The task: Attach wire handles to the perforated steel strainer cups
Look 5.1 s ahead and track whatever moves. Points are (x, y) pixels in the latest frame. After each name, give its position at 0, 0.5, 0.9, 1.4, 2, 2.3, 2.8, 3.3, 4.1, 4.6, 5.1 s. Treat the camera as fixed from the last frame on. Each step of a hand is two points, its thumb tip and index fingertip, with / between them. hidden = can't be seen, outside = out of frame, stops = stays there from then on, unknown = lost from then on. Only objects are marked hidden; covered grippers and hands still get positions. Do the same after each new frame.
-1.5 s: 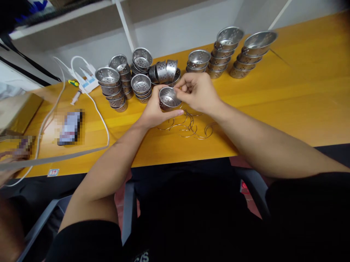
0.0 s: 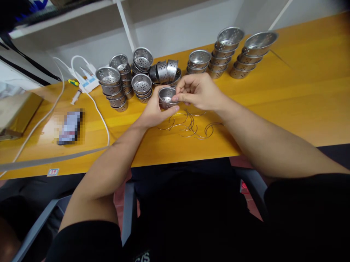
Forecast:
perforated steel strainer cup: (200, 58) (200, 58) (200, 58) (200, 58) (200, 58) (198, 59) (199, 61) (205, 53) (193, 52) (169, 87) (158, 83)
left hand: (174, 108)/(170, 87) (175, 106)/(166, 83) (175, 108)/(167, 80) (172, 103)/(161, 74) (160, 94)/(162, 95) (143, 80)/(145, 82) (150, 85)/(151, 85) (153, 86)/(154, 86) (159, 113)/(164, 113) (172, 101)/(165, 80) (168, 94)/(152, 67)
right hand: (169, 105)/(176, 96) (169, 98)/(176, 91) (170, 108)/(168, 102) (175, 111)/(177, 105) (191, 75)/(189, 65) (198, 72)/(197, 66) (198, 74)/(196, 70) (195, 62)/(198, 64) (180, 83)/(177, 64) (171, 99)/(171, 95) (163, 123)/(162, 121)

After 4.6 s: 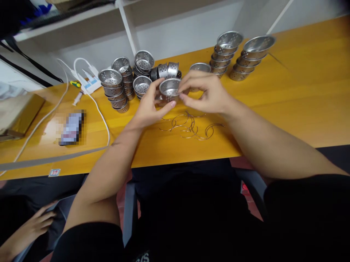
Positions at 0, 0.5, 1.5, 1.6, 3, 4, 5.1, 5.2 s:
perforated steel strainer cup: (171, 89) (160, 85) (163, 92) (163, 92) (166, 96) stops
curved wire handle: hidden hidden (182, 107) (182, 107) (174, 87) (168, 94) (170, 94) (171, 94)
left hand: (173, 102)/(166, 81) (169, 96)/(153, 69) unknown
right hand: (172, 100)/(172, 96) (164, 124)/(163, 122) (191, 112)/(189, 115) (192, 113)/(191, 115) (172, 94)/(168, 88) (171, 93)/(166, 92) (172, 105)/(176, 99) (174, 106)/(178, 98)

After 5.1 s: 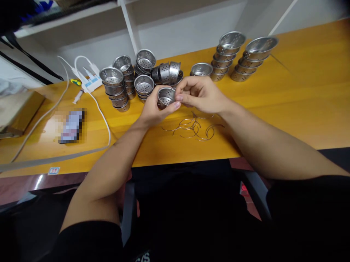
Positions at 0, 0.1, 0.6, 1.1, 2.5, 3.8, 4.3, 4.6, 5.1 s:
perforated steel strainer cup: (166, 98) (168, 98) (168, 98) (168, 97) (167, 92) (162, 91) stops
perforated steel strainer cup: (201, 70) (201, 70) (201, 70) (201, 70) (201, 70) (201, 70) (201, 71) (205, 69) (171, 90)
left hand: (180, 107)/(171, 90) (181, 111)/(171, 89) (176, 108)/(172, 89) (178, 108)/(171, 88) (176, 105)/(163, 78) (155, 89)/(158, 79) (156, 93)/(158, 83) (157, 93)/(158, 83) (173, 108)/(164, 77)
right hand: (174, 104)/(178, 99) (175, 106)/(180, 98) (171, 107)/(178, 98) (169, 107)/(176, 100) (167, 107)/(166, 99) (186, 79)/(184, 74) (191, 81)/(197, 84) (195, 77)/(201, 79) (176, 105)/(176, 97)

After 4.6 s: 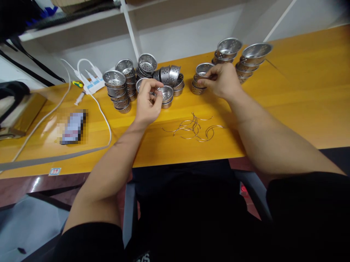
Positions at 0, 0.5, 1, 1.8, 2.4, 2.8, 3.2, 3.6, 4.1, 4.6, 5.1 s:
perforated steel strainer cup: (204, 72) (172, 92) (166, 89) (165, 90) (164, 94) (176, 108) (176, 108) (174, 107) (172, 105) (170, 97) (168, 97)
curved wire handle: hidden hidden hidden (186, 113) (183, 115) (185, 89) (184, 89) (180, 94) (180, 94) (183, 85) (183, 80)
left hand: (158, 95)/(159, 85) (174, 110)/(165, 79) (173, 102)/(159, 77) (172, 102)/(160, 78) (176, 105)/(164, 84) (183, 124)/(181, 96) (183, 125)/(183, 98) (182, 123)/(179, 99) (179, 118)/(173, 93) (175, 112)/(170, 83) (181, 107)/(171, 84)
right hand: (195, 80)/(200, 82) (176, 107)/(176, 99) (181, 133)/(177, 123) (195, 119)/(194, 121) (186, 113)/(185, 113) (183, 83)/(176, 83) (186, 83)/(185, 84) (179, 100)/(183, 97) (179, 98)/(180, 96) (182, 89)/(186, 89) (187, 80)/(187, 83)

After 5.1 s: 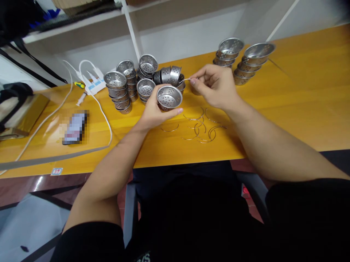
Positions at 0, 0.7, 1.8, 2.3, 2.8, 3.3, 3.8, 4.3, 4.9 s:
perforated steel strainer cup: (169, 98) (172, 100) (171, 101) (172, 100) (173, 102) (175, 103) (171, 103) (172, 102) (170, 99)
curved wire handle: (184, 80) (179, 89) (181, 83) (180, 91) (179, 92) (175, 97) (177, 100) (176, 98) (177, 92)
left hand: (182, 107)/(172, 84) (182, 111)/(172, 86) (182, 110)/(173, 87) (180, 111)/(172, 87) (181, 114)/(173, 87) (185, 115)/(175, 91) (183, 113)/(177, 97) (181, 112)/(176, 94) (180, 109)/(171, 87)
right hand: (188, 81)/(188, 84) (176, 94)/(182, 91) (183, 86)/(183, 84) (174, 97)/(181, 94) (173, 98)/(178, 95) (172, 100)/(175, 96) (178, 111)/(181, 103) (173, 110)/(181, 102) (178, 104)/(178, 101)

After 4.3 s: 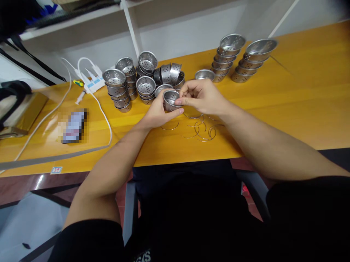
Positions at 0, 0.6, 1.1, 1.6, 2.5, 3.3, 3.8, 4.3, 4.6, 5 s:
perforated steel strainer cup: (172, 100) (170, 97) (172, 94) (174, 78) (163, 89) stops
perforated steel strainer cup: (205, 75) (205, 75) (205, 75) (205, 75) (205, 75) (200, 77) (202, 71) (201, 59) (177, 93) (178, 105)
left hand: (181, 111)/(175, 92) (179, 108)/(171, 85) (184, 108)/(173, 80) (179, 99)/(172, 91) (181, 119)/(172, 119) (179, 117)/(173, 117) (178, 115)/(177, 111) (179, 115)/(178, 104) (185, 112)/(180, 93) (183, 120)/(179, 100)
right hand: (173, 109)/(180, 101) (178, 102)/(178, 99) (175, 101)/(180, 95) (180, 87)/(186, 84) (169, 96)/(164, 94) (200, 89)/(201, 88) (200, 80)/(200, 80) (196, 74)/(199, 74) (182, 107)/(185, 103) (192, 100)/(191, 98)

